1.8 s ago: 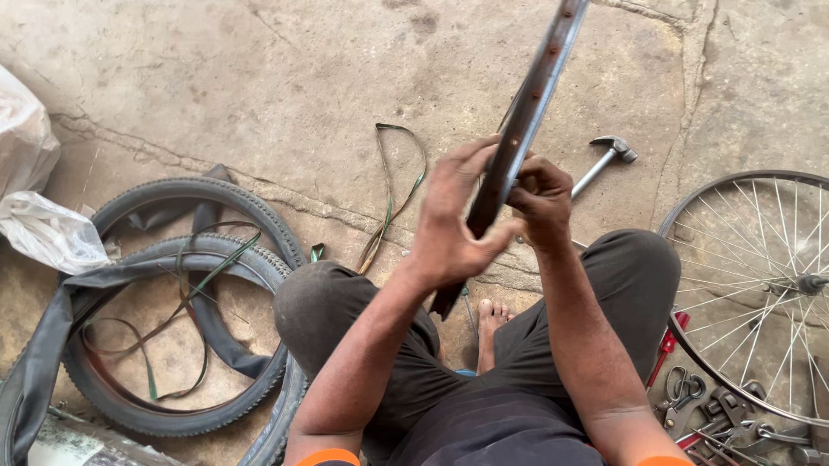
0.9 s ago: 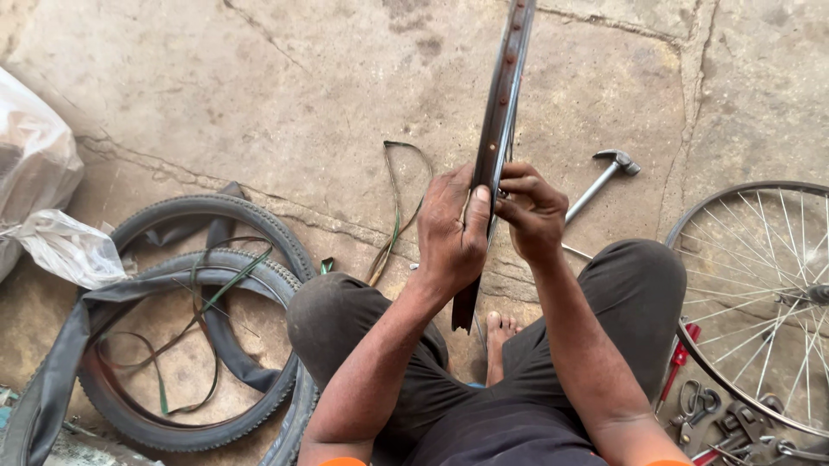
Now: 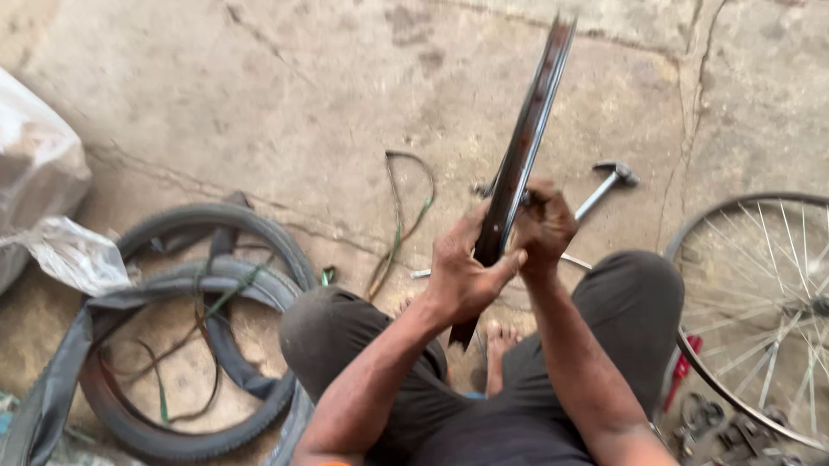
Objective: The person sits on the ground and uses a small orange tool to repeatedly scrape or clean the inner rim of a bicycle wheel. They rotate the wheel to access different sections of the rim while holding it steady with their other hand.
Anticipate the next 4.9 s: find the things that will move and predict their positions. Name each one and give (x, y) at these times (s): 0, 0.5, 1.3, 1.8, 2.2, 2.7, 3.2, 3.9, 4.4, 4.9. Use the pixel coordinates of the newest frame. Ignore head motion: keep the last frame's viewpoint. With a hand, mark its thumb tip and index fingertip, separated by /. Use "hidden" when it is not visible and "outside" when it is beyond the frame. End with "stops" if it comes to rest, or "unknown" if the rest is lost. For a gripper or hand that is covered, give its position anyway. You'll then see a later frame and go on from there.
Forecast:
bicycle wheel with orange reflector: (512, 181) (513, 159) (524, 167) (522, 168) (525, 170) (519, 169) (528, 165) (505, 172) (516, 178) (514, 163)
small metal spoke wrench: (526, 198) (496, 202) (492, 207) (489, 210) (494, 216) (499, 223) (512, 219) hidden hidden hidden
left hand: (521, 255)/(499, 196) (507, 221)/(476, 160) (515, 235)/(486, 170) (512, 232)/(489, 171) (515, 231)/(497, 170) (525, 237)/(500, 169) (531, 239)/(504, 170) (513, 219)/(482, 161) (531, 230)/(506, 167) (523, 232)/(497, 158)
right hand: (515, 196)/(524, 189) (502, 209)/(498, 194) (496, 207)/(475, 212) (486, 231)/(498, 206) (501, 240)/(476, 207) (512, 232)/(501, 213) (515, 239)/(489, 204) (499, 219)/(503, 213) (528, 214)/(516, 192) (512, 199)/(508, 184)

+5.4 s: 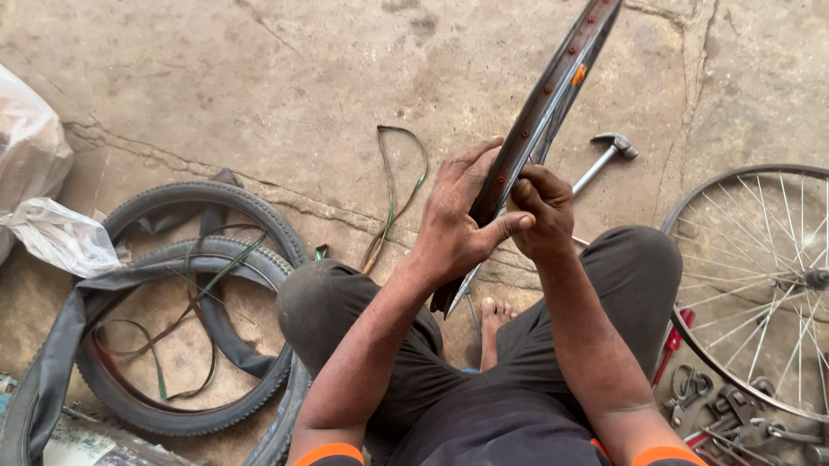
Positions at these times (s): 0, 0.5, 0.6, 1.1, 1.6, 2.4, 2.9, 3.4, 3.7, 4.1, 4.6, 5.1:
bicycle wheel with orange reflector: (525, 150) (529, 160) (524, 159) (532, 163) (522, 163) (522, 176) (521, 181) (517, 186) (521, 178) (512, 167) (513, 160) (519, 156)
small metal spoke wrench: hidden hidden (511, 184) hidden hidden hidden hidden (513, 167) (504, 160) (486, 181) (489, 190) hidden
left hand: (533, 228)/(508, 150) (527, 222)/(498, 144) (525, 218)/(495, 144) (540, 229)/(512, 149) (529, 219)/(498, 148) (526, 223)/(498, 156) (523, 222)/(497, 159) (499, 207)/(476, 168) (490, 213)/(472, 173) (494, 220)/(467, 167) (513, 225)/(486, 152) (529, 231)/(496, 146)
right hand: (526, 182)/(510, 171) (503, 171)/(492, 171) (514, 190)/(509, 174) (507, 190)/(516, 171) (512, 191)/(490, 170) (479, 193)/(479, 183) (481, 185)/(496, 185) (505, 172)/(514, 168) (492, 164)/(498, 157) (485, 192)/(486, 172) (488, 201)/(485, 185) (481, 174)/(467, 189)

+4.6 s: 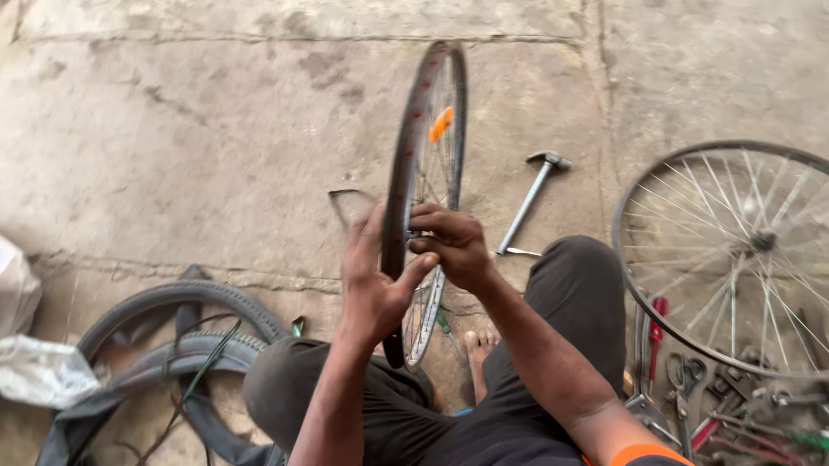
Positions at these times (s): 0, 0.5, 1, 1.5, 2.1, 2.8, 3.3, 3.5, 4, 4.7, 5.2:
bicycle wheel with orange reflector: (425, 205) (431, 199) (420, 200) (420, 202) (420, 202) (416, 211) (418, 214) (419, 219) (411, 203) (401, 210) (414, 201)
left hand: (435, 264)/(396, 205) (448, 267)/(402, 198) (434, 251)/(392, 192) (443, 260)/(395, 199) (436, 251)/(393, 199) (444, 249)/(405, 241) (435, 255)/(424, 245) (445, 253)/(430, 243) (444, 241)/(388, 181) (445, 251)/(388, 183) (453, 259)/(396, 197)
right hand: (416, 244)/(410, 231) (408, 221)/(401, 236) (430, 221)/(423, 211) (436, 227)/(428, 210) (438, 216)/(426, 207) (418, 241)/(412, 204) (418, 246)/(408, 214) (410, 251)/(412, 215) (430, 235)/(418, 215) (414, 226)/(410, 204) (428, 245)/(409, 228)

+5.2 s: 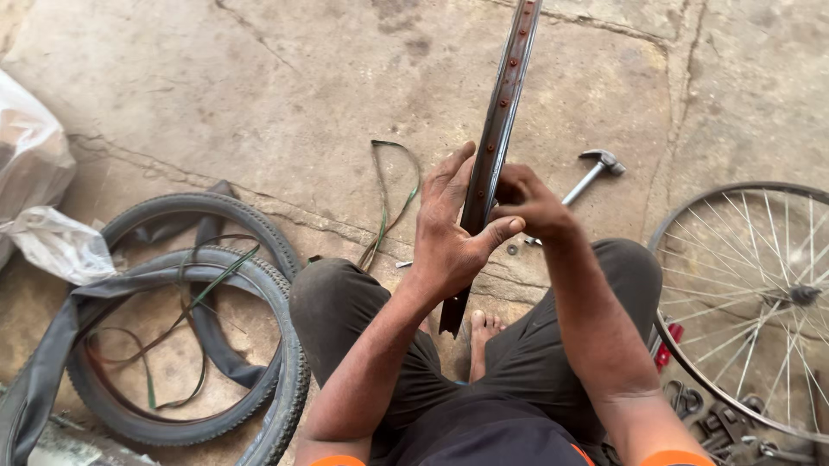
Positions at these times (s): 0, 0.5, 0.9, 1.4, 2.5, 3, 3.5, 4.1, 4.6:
bicycle wheel with orange reflector: (488, 162) (490, 169) (485, 185) (482, 195) (478, 212) (483, 211) (481, 210) (489, 178) (484, 195)
small metal spoke wrench: hidden hidden (495, 211) (483, 216) (477, 226) (486, 226) hidden hidden hidden
left hand: (519, 226)/(478, 152) (505, 226)/(474, 158) (520, 243)/(484, 175) (513, 232)/(470, 168) (506, 243)/(467, 185) (498, 238)/(471, 208) (498, 233)/(470, 226) (492, 257)/(469, 217) (498, 262)/(461, 204)
right hand: (487, 210)/(471, 189) (485, 225)/(483, 212) (463, 212)/(481, 187) (487, 226)/(465, 210) (458, 232)/(461, 229) (482, 226)/(482, 209) (489, 245)/(484, 244) (478, 224)/(474, 217) (478, 227)/(474, 214)

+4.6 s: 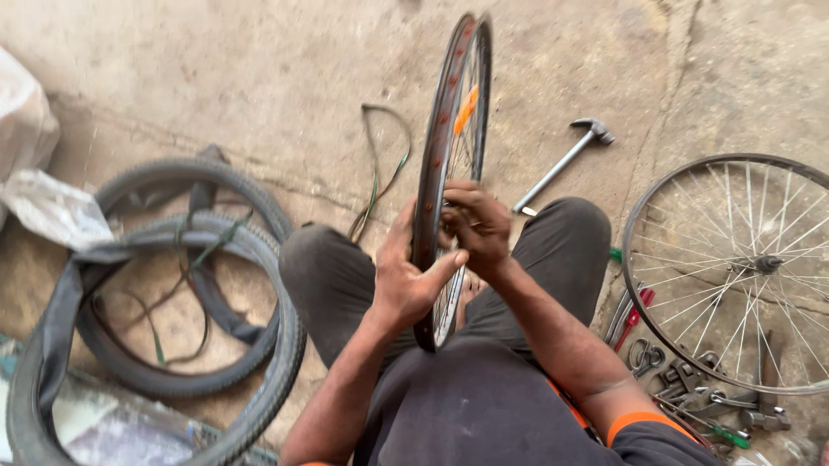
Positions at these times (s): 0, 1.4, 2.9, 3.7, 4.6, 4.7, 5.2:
bicycle wheel with orange reflector: (451, 181) (450, 215) (459, 211) (452, 213) (430, 212) (430, 208) (433, 203)
left hand: (461, 256)/(423, 194) (407, 228)/(416, 199) (434, 226)/(429, 198) (439, 233)/(431, 194) (444, 241)/(403, 186) (449, 246)/(406, 188) (450, 238)/(399, 178)
right hand: (447, 213)/(443, 199) (432, 240)/(421, 228) (435, 233)/(435, 204) (439, 240)/(436, 211) (425, 236)/(421, 228) (430, 225)/(424, 214) (435, 223)/(415, 210)

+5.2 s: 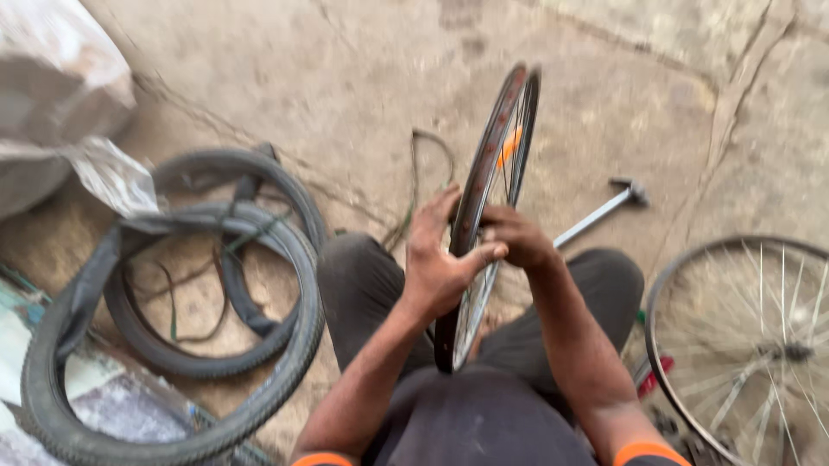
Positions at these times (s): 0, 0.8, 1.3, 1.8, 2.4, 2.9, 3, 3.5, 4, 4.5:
bicycle wheel with orange reflector: (486, 217) (496, 210) (487, 205) (493, 209) (495, 210) (492, 215) (500, 214) (493, 210) (494, 190) (506, 165)
small metal spoke wrench: hidden hidden hidden hidden hidden (510, 227) (516, 249) (494, 238) (504, 208) (514, 174)
left hand: (501, 250)/(462, 188) (515, 257)/(476, 186) (501, 248)/(470, 187) (506, 254)/(473, 188) (508, 264)/(478, 202) (504, 277)/(484, 229) (502, 299)/(483, 246) (489, 289)/(464, 230) (514, 215)/(479, 157) (531, 182)/(511, 125)
right hand: (480, 238)/(462, 224) (466, 232)/(472, 219) (476, 238)/(481, 228) (463, 240)/(470, 225) (475, 232)/(485, 229) (503, 239)/(507, 231) (506, 236)/(510, 230) (486, 242)/(490, 232) (491, 219)/(487, 209) (510, 183)/(504, 167)

